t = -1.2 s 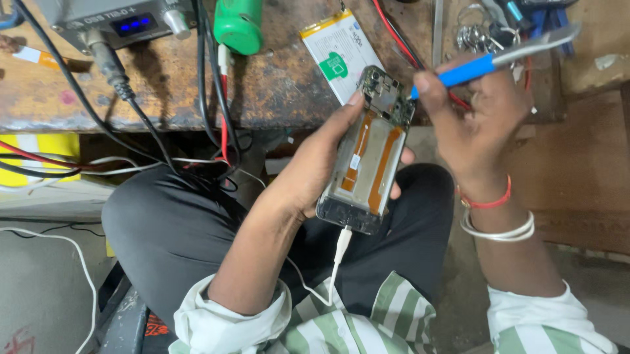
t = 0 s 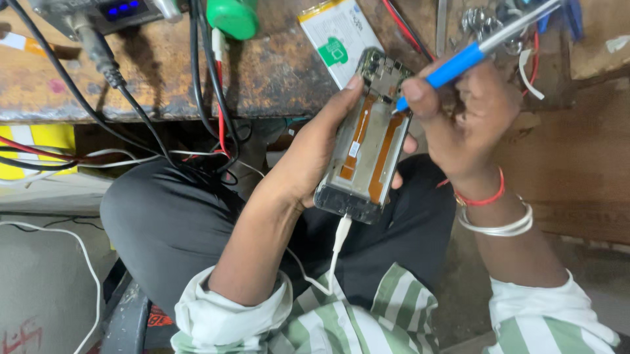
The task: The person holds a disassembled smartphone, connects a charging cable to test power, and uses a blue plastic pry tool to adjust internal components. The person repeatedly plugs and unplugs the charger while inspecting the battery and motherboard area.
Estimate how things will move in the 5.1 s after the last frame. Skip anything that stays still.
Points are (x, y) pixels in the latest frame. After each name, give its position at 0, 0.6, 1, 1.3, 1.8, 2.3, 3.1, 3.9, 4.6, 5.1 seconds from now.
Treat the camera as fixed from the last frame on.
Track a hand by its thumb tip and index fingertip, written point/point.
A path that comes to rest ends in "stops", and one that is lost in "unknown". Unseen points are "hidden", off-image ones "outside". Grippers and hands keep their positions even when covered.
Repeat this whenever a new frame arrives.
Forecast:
disassembled smartphone: (365, 137) (356, 153) (362, 151) (364, 153) (355, 155) (355, 152) (360, 147) (362, 141) (364, 145) (358, 154)
blue and metal pry tool: (476, 53) (474, 76) (489, 53) (487, 70) (456, 117) (465, 105) (483, 61) (492, 54) (493, 51) (466, 91)
left hand: (347, 87)/(401, 114) (347, 91)/(395, 118) (350, 94)/(399, 127) (349, 95)/(397, 123) (346, 90)/(396, 115) (345, 89)/(396, 114) (346, 92)/(394, 117) (349, 91)/(391, 115) stops
right hand: (402, 109)/(418, 105) (416, 86)/(432, 83) (406, 99)/(426, 89) (418, 83)/(436, 79) (413, 88)/(428, 83) (411, 90)/(430, 81) (405, 94)/(423, 92) (416, 88)/(434, 87) (417, 87)/(433, 82) (412, 84)/(429, 85)

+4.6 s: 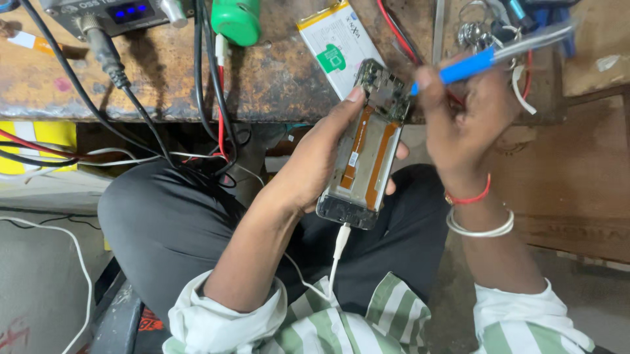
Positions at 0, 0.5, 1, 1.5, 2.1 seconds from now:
blue and metal pry tool: (491, 58) (464, 95) (449, 110) (446, 105) (490, 37)
right hand: (417, 90)/(433, 87) (413, 87)/(429, 89) (403, 92)/(418, 91) (397, 99)/(419, 91) (407, 83)/(430, 81)

